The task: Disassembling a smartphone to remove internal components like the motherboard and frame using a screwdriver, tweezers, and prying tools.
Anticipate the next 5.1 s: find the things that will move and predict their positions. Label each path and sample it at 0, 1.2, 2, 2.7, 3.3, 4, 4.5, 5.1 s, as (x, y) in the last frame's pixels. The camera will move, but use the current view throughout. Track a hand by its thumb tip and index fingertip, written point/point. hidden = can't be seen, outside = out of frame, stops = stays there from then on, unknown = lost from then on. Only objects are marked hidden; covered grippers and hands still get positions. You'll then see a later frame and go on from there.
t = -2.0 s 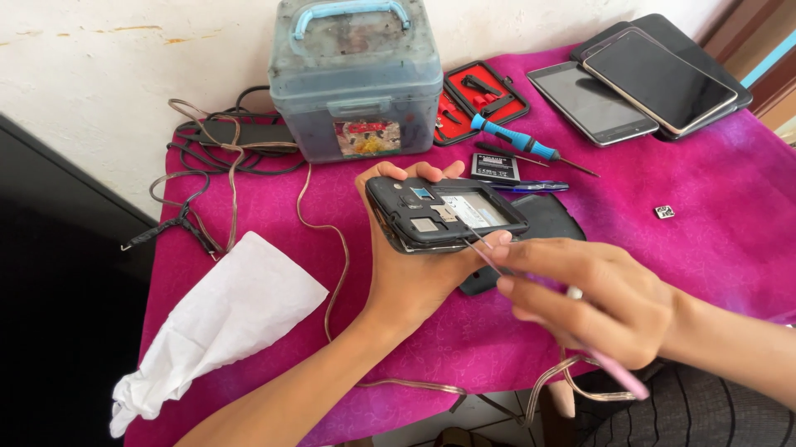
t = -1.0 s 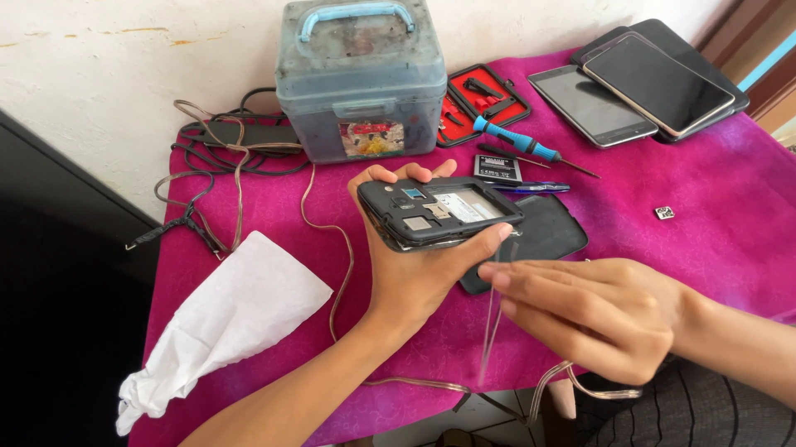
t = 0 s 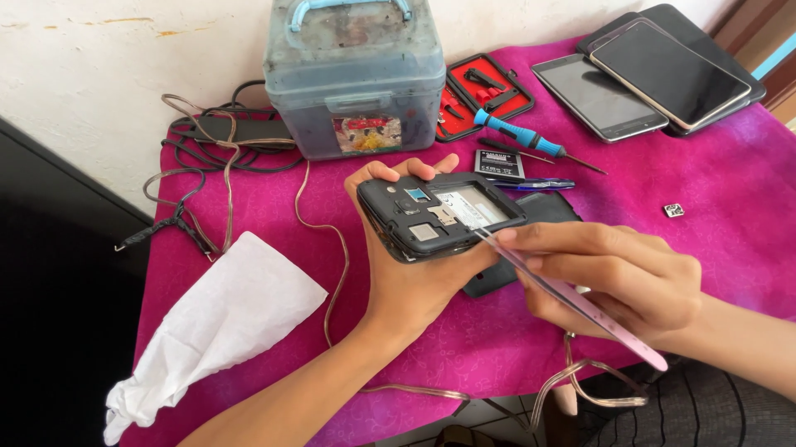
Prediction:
smartphone body with blue circuit board: (442, 219) (435, 221) (432, 223) (448, 218) (461, 219) (459, 222) (462, 222) (467, 228)
black plastic phone midframe: (440, 214) (434, 215) (431, 216) (449, 212) (462, 213) (461, 218) (464, 218) (469, 224)
pink tweezers: (572, 299) (533, 306) (557, 307) (574, 309) (574, 309) (582, 297) (592, 306) (620, 317)
left hand: (503, 244)/(407, 187) (498, 234)/(401, 192) (499, 238)/(401, 188) (502, 246)/(430, 164) (478, 249)/(432, 175) (469, 254)/(437, 183) (475, 252)/(437, 186) (476, 260)/(444, 188)
right hand: (520, 270)/(537, 263) (535, 284)/(514, 276) (519, 265)/(573, 300) (528, 271)/(562, 290) (528, 273)/(562, 291) (523, 279)/(576, 283) (531, 278)/(577, 288) (556, 294)/(552, 291)

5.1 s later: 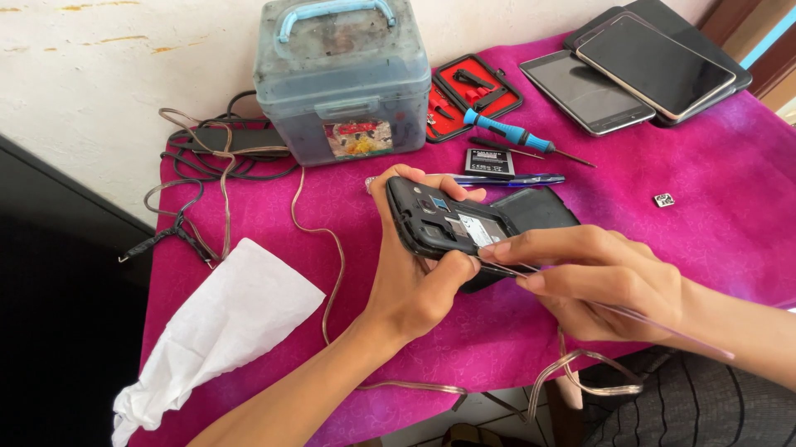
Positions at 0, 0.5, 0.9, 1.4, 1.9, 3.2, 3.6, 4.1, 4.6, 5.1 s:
smartphone body with blue circuit board: (454, 226) (459, 231) (459, 235) (457, 233) (446, 223) (433, 213) (421, 208) (414, 204) (416, 211) (421, 226)
black plastic phone midframe: (455, 222) (461, 228) (461, 230) (458, 228) (447, 218) (434, 208) (421, 204) (414, 202) (417, 200) (427, 217)
pink tweezers: (604, 307) (571, 351) (555, 365) (623, 334) (587, 348) (560, 303) (560, 289) (567, 279) (575, 275) (570, 272)
left hand: (464, 257)/(429, 188) (459, 268)/(448, 187) (463, 267)/(452, 178) (452, 263)/(440, 171) (453, 254)/(425, 175) (427, 237)/(398, 144) (392, 222)/(379, 130) (370, 211)/(383, 133) (365, 206)/(389, 129) (370, 202)/(415, 130)
right hand: (543, 287)/(538, 284) (549, 343)/(532, 326) (553, 390)/(529, 342) (566, 315)/(546, 296) (543, 320)/(523, 301) (542, 288)/(517, 271) (551, 285)/(519, 264) (554, 273)/(531, 262) (549, 256)/(534, 261) (547, 262)/(531, 259)

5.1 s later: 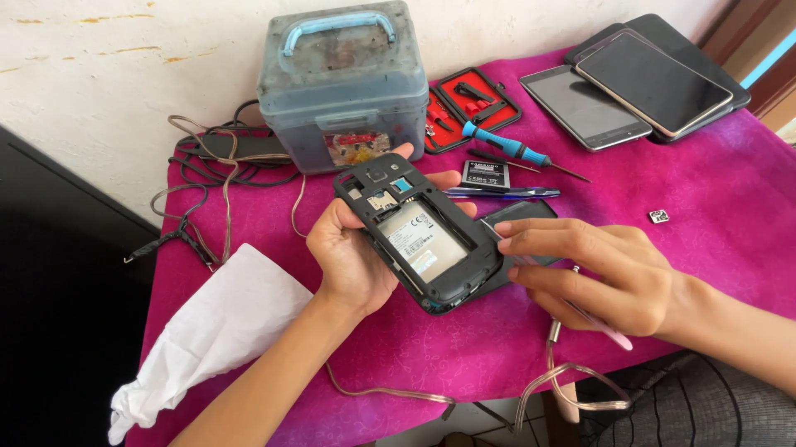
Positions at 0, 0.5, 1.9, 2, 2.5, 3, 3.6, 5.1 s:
smartphone body with blue circuit board: (414, 236) (421, 243) (429, 234) (430, 234) (433, 244) (437, 240) (438, 241) (437, 260)
black plastic phone midframe: (419, 227) (433, 230) (520, 110) (520, 112) stops
pink tweezers: (556, 286) (559, 286) (631, 149) (630, 149) (627, 149) stops
left hand: (365, 211)/(411, 142) (384, 200)/(420, 150) (395, 207)/(415, 151) (397, 218)/(416, 155) (358, 173)/(422, 147) (371, 181)/(412, 151) (378, 184)/(415, 155) (388, 190)/(440, 158)
right hand: (535, 275)/(520, 272) (523, 267)/(503, 247) (597, 137)/(592, 137) (597, 138)/(592, 138) (596, 138)/(592, 139) (596, 137)/(593, 141) (595, 139)/(592, 143) (591, 137)/(594, 134)

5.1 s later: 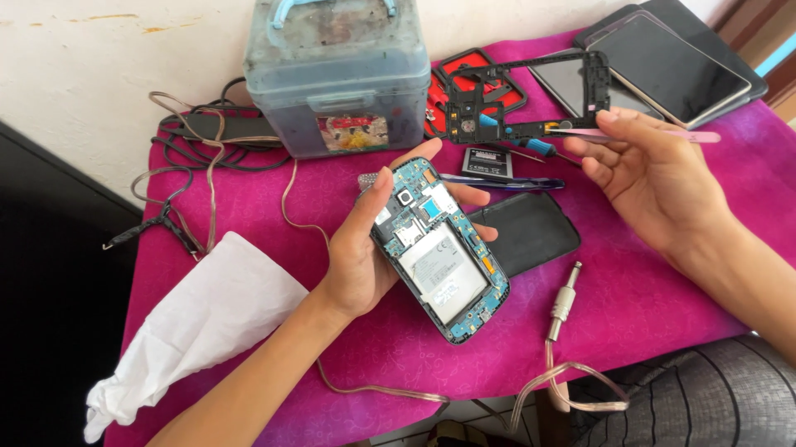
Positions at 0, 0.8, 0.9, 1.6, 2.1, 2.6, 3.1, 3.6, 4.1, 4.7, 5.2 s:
smartphone body with blue circuit board: (438, 250) (433, 258) (433, 260) (439, 242) (397, 216) (404, 222) (426, 231) stops
black plastic phone midframe: (527, 99) (506, 141) (503, 140) (495, 139) stops
pink tweezers: (637, 134) (619, 140) (608, 145) (698, 108) (614, 168) (515, 259) (507, 205) stops
blue screwdriver: (532, 144) (532, 144) (532, 144) (532, 144) (532, 144) (532, 144) (532, 144) (532, 144) (519, 135) (518, 122) (565, 99)
left hand: (387, 173)/(443, 140) (435, 221)/(454, 173) (438, 223)/(446, 183) (441, 201)/(437, 173) (401, 171)/(401, 154) (406, 177)/(405, 165) (443, 192)/(431, 162) (443, 191)/(432, 149) (400, 173)/(425, 144) (385, 167)/(426, 142) (389, 169)/(426, 143)
right hand: (603, 122)/(606, 118) (573, 131)/(587, 126) (566, 129)/(573, 146) outside/(656, 93) (575, 168)/(573, 147) (520, 281)/(488, 248) (566, 198)/(537, 199) (577, 159)/(573, 149) (574, 156)/(575, 146) (579, 127)/(581, 125) (605, 100)/(603, 93)

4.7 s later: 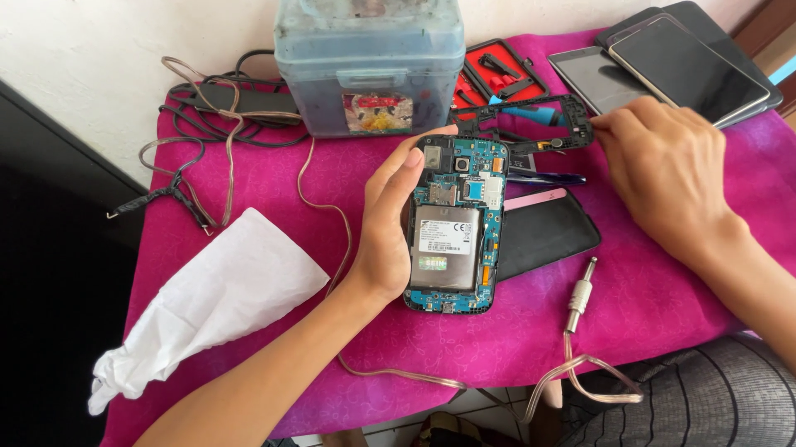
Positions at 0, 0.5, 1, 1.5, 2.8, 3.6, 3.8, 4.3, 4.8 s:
smartphone body with blue circuit board: (454, 225) (455, 226) (450, 221) (456, 218) (465, 197) stops
blue screwdriver: (547, 117) (597, 97) (672, 120) (643, 214) (619, 224) (624, 237) (623, 238) (620, 249) (608, 261)
left hand: (419, 152)/(457, 131) (422, 155)/(456, 132) (423, 153)/(443, 132) (435, 156)/(444, 130) (482, 260)/(438, 110) (484, 260)/(432, 111) (487, 262)/(430, 109) (487, 262)/(426, 107) (485, 261)/(424, 105)
right hand: (600, 127)/(603, 125) (628, 103)/(627, 95) (604, 154)/(618, 123) (575, 238)/(562, 231) (572, 250)/(583, 228) (566, 258)/(582, 235) (559, 264)/(572, 236) (577, 274)/(558, 254) (569, 284)/(549, 250)

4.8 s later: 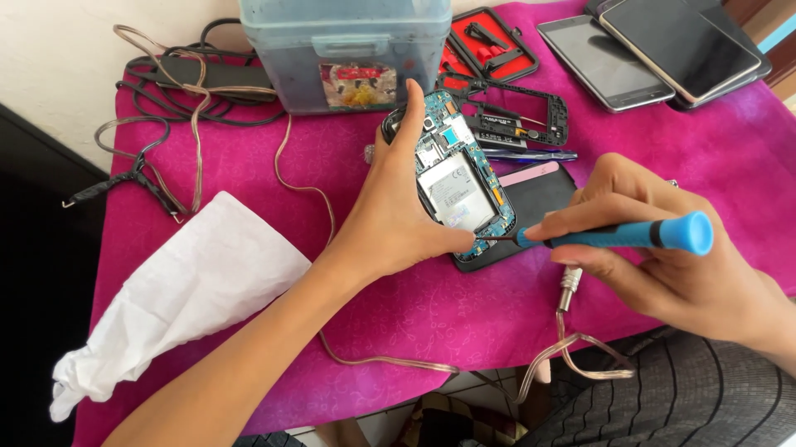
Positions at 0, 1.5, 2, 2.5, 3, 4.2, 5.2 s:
blue screwdriver: (603, 236) (595, 210) (591, 215) (598, 221) (590, 227) (590, 206) (656, 200)
right hand: (562, 262)/(540, 227) (622, 225)/(604, 168) (626, 244)/(619, 161) (623, 239)/(626, 169) (597, 248)/(616, 173) (613, 218)/(622, 139) (581, 219)/(570, 202)

